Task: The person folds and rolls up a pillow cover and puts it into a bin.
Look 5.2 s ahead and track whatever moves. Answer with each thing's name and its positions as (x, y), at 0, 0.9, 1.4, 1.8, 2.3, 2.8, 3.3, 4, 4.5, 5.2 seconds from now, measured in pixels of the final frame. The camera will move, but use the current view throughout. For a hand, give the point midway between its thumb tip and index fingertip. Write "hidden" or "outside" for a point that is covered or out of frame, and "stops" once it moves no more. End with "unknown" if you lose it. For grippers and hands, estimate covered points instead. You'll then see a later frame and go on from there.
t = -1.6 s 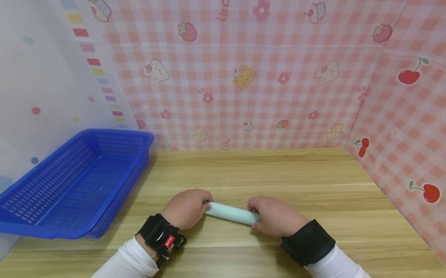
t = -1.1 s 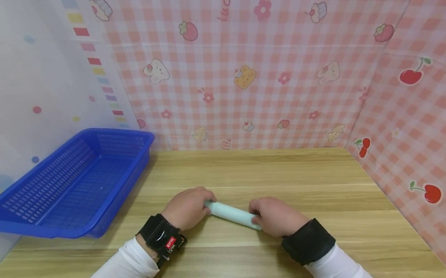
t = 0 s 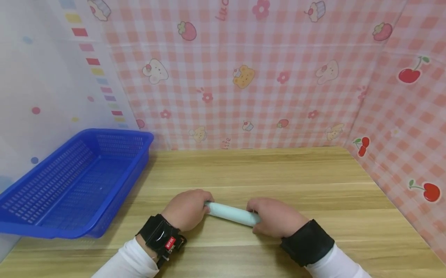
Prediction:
light blue patterned pillow cover: (231, 214) (230, 211) (236, 214) (234, 215) (232, 216) (230, 216) (227, 214) (203, 188) (164, 165) (108, 149)
left hand: (211, 204) (212, 204) (220, 210) (225, 212) (225, 212) (226, 213) (223, 211) (203, 189) (169, 167) (119, 155)
right hand: (249, 220) (250, 216) (253, 218) (254, 218) (248, 220) (243, 219) (240, 213) (247, 189) (251, 186) (251, 187)

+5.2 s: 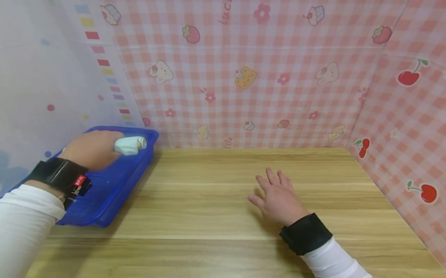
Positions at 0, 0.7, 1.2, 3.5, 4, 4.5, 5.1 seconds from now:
light blue patterned pillow cover: (116, 145) (101, 155) (98, 162) hidden hidden (110, 180) (111, 179)
left hand: (126, 151) (115, 156) (109, 164) unknown

